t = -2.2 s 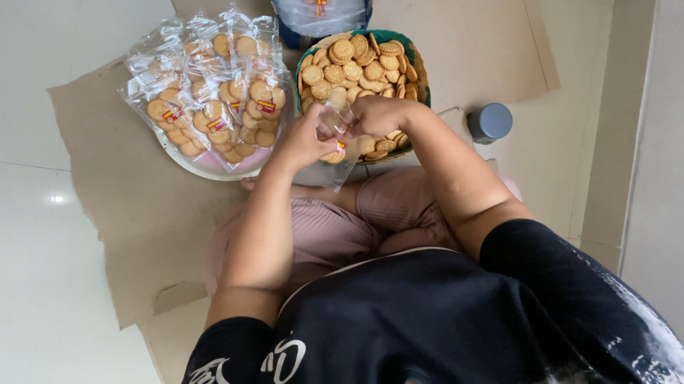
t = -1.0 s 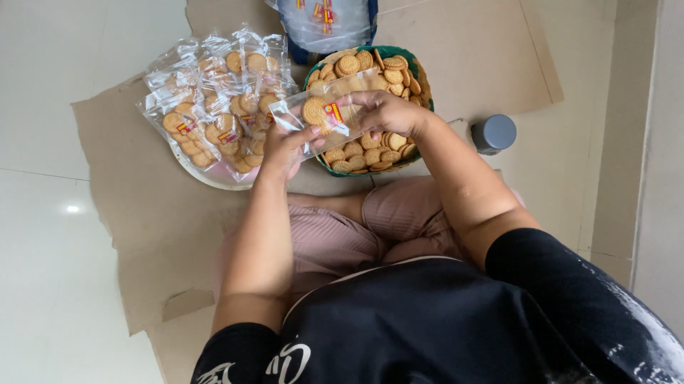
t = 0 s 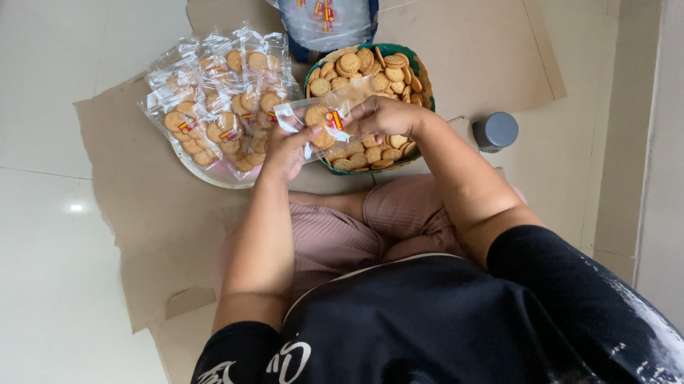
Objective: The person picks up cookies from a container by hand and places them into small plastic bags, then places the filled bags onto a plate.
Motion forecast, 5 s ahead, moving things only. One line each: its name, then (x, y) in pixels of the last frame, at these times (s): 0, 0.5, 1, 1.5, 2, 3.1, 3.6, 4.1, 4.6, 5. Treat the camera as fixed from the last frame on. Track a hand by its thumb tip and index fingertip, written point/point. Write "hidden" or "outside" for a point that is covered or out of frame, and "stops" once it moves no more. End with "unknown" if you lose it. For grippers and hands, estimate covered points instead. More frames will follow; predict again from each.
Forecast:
clear plastic bag with red label and cookies: (327, 117) (349, 152) (353, 133) (329, 91) (328, 96) (322, 100) (319, 106) (318, 105) (319, 107) (317, 112)
left hand: (318, 129)/(311, 113) (336, 145)/(338, 139) (335, 158)/(336, 159) (308, 120)/(300, 101) (304, 111)/(300, 100) (303, 115)/(298, 108) (298, 113)/(295, 106) (307, 116)/(298, 101) (300, 113)/(298, 104) (299, 114)/(298, 106)
right hand: (360, 135)/(341, 124) (374, 149)/(366, 146) (370, 125)/(368, 126) (362, 99)/(362, 102) (360, 109)/(345, 97) (351, 102)/(363, 105) (340, 122)/(356, 120) (323, 130)/(341, 106) (333, 131)/(329, 119) (336, 135)/(332, 136)

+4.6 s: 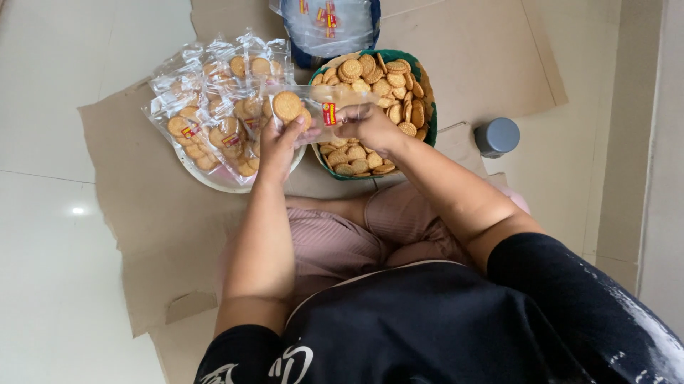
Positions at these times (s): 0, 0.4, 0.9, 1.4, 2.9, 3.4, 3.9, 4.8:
clear plastic bag with red label and cookies: (320, 112) (318, 117) (327, 122) (326, 123) (306, 92) (312, 98) (314, 102) (318, 100)
round golden cookie: hidden hidden hidden hidden (382, 55) (382, 53) (360, 80) (342, 106)
left hand: (301, 118)/(299, 109) (300, 119)/(299, 111) (312, 122)/(309, 113) (306, 118)/(303, 113) (269, 116)/(270, 108) (276, 119)/(277, 106) (278, 118)/(279, 103) (281, 113)/(279, 107)
right hand: (334, 136)/(330, 123) (337, 140)/(333, 141) (344, 143)/(339, 138) (341, 143)/(339, 140) (388, 64)/(398, 50) (392, 58)/(400, 50) (370, 77)/(370, 69) (355, 120)/(341, 86)

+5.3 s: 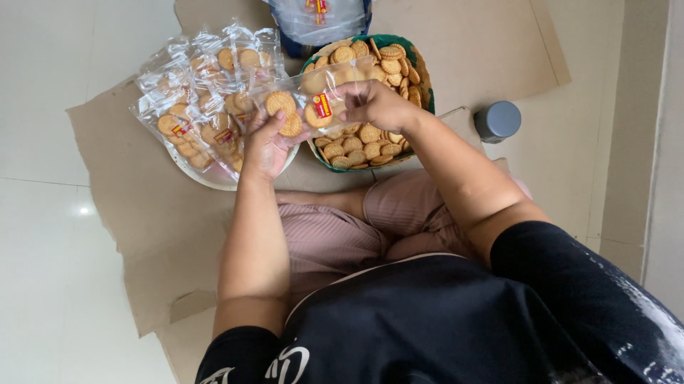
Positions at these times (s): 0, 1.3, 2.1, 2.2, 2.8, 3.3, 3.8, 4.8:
clear plastic bag with red label and cookies: (313, 100) (309, 98) (296, 91) (296, 92) (301, 97) (301, 99) (303, 102) (317, 111)
round golden cookie: (317, 113) (305, 119) (291, 113) (290, 115) (291, 120) (294, 122) (295, 123) (313, 129)
round golden cookie: hidden hidden hidden (347, 145) (375, 56) (363, 65) (350, 78) (329, 101)
left hand: (280, 111)/(277, 106) (292, 125)/(286, 92) (280, 109)/(269, 93) (279, 112)/(269, 95) (278, 122)/(273, 98) (279, 124)/(274, 99) (280, 124)/(275, 99) (304, 127)/(299, 105)
right hand: (342, 120)/(333, 97) (345, 106)/(337, 104) (342, 157)/(351, 151) (351, 146)/(352, 140) (386, 54)/(388, 46) (374, 60)/(373, 53) (358, 66)/(355, 67) (353, 112)/(342, 99)

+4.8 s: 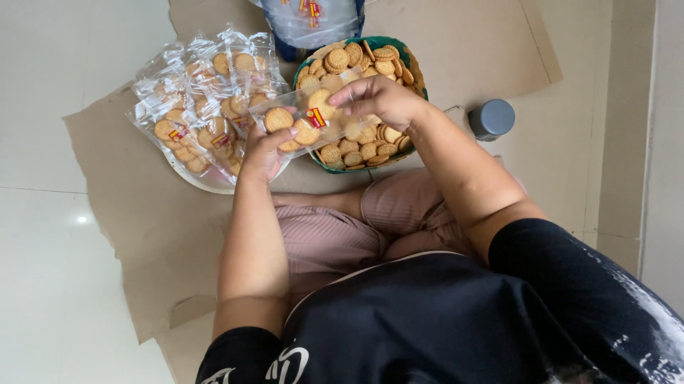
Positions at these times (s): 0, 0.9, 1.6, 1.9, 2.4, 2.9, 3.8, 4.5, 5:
clear plastic bag with red label and cookies: (310, 113) (309, 114) (309, 112) (308, 113) (311, 113) (312, 114) (308, 106) (281, 91) (283, 99)
round golden cookie: (306, 131) (308, 132) (310, 130) (309, 131) (312, 130) (312, 132) (307, 129) (281, 117) (283, 123)
round golden cookie: (322, 103) (311, 114) (308, 110) (304, 110) (306, 109) (302, 113) (295, 110) (263, 99) (267, 105)
left hand: (297, 129)/(291, 108) (303, 130)/(293, 109) (305, 128)/(297, 106) (301, 130)/(293, 111) (295, 120)/(295, 113) (301, 123)/(290, 112) (294, 126)/(292, 112) (264, 111)/(256, 103) (268, 117)/(262, 109)
right hand: (345, 114)/(334, 101) (330, 126)/(326, 105) (324, 121)/(324, 108) (325, 125)/(321, 104) (326, 123)/(322, 106) (323, 125)/(320, 116) (336, 103)/(337, 104) (331, 130)/(349, 116) (346, 132)/(349, 113)

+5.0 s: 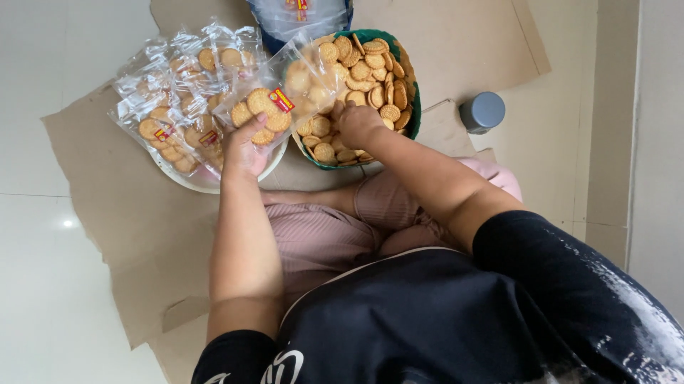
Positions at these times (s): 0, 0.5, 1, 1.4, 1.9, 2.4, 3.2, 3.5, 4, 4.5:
clear plastic bag with red label and cookies: (278, 95) (284, 98) (294, 102) (297, 104) (297, 105) (301, 109) (299, 107) (300, 108) (293, 98) (277, 90)
round golden cookie: (278, 119) (283, 122) (289, 124) (295, 127) (293, 127) (299, 131) (296, 128) (296, 129) (289, 122) (274, 115)
round golden cookie: (262, 101) (268, 104) (276, 105) (283, 106) (282, 106) (289, 110) (286, 107) (287, 108) (277, 102) (258, 96)
round golden cookie: hidden (348, 47) (339, 88) (334, 97) (327, 107) (320, 115) (315, 115) (313, 117) (306, 109) (288, 98)
left hand: (263, 114)/(257, 105) (267, 121)/(266, 105) (273, 122)/(272, 106) (279, 124)/(280, 110) (280, 123)/(276, 108) (286, 124)/(277, 109) (285, 118)/(275, 104) (284, 124)/(279, 106) (276, 118)/(271, 100) (262, 107)/(249, 94)
right hand: (341, 128)/(345, 109) (362, 51)/(367, 39) (340, 78)/(333, 74) (337, 106)/(327, 88) (339, 110)/(333, 95) (329, 117)/(317, 101) (328, 116)/(318, 101) (336, 115)/(319, 105) (337, 100)/(346, 96) (328, 104)/(336, 97)

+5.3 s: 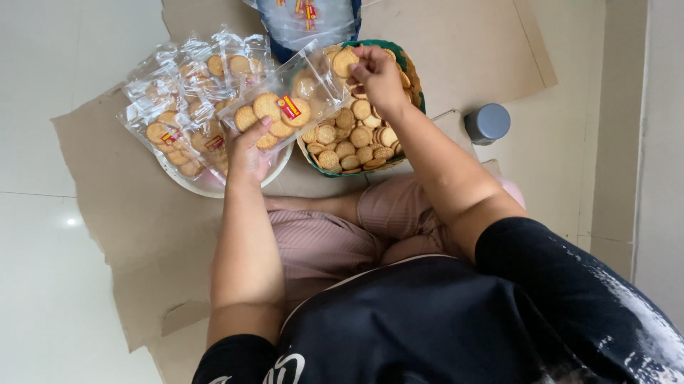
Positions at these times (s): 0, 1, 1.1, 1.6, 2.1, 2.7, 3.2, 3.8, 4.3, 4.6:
clear plastic bag with red label and cookies: (285, 102) (295, 112) (294, 112) (300, 112) (304, 112) (309, 115) (323, 142) (287, 119) (284, 117) (292, 119)
round golden cookie: (281, 127) (290, 133) (290, 133) (295, 134) (302, 135) (309, 136) (326, 163) (302, 142) stops
round golden cookie: (268, 107) (280, 112) (279, 112) (284, 113) (291, 114) (298, 116) (310, 155) (284, 143) stops
round golden cookie: (296, 111) (305, 121) (304, 120) (308, 122) (316, 122) (324, 122) (330, 147) (300, 124) (299, 122) (303, 126)
round golden cookie: (345, 63) (321, 102) (319, 100) (328, 95) (312, 101) (316, 101) (315, 135) (277, 120) (276, 118) (281, 123)
left hand: (266, 125)/(258, 104) (276, 128)/(275, 112) (275, 128)/(273, 112) (281, 129)/(277, 115) (290, 129)/(290, 114) (245, 111)/(289, 104) (322, 148)/(321, 139) (290, 130)/(288, 114) (288, 129)/(286, 108) (294, 133)/(291, 111)
right hand: (354, 66)/(354, 54) (342, 85)/(335, 86) (347, 82)/(341, 84) (348, 86)/(340, 87) (341, 117)/(321, 93) (340, 110)/(330, 92) (330, 134)/(327, 128) (370, 71)/(372, 68) (384, 106)/(383, 88) (384, 106)/(386, 96)

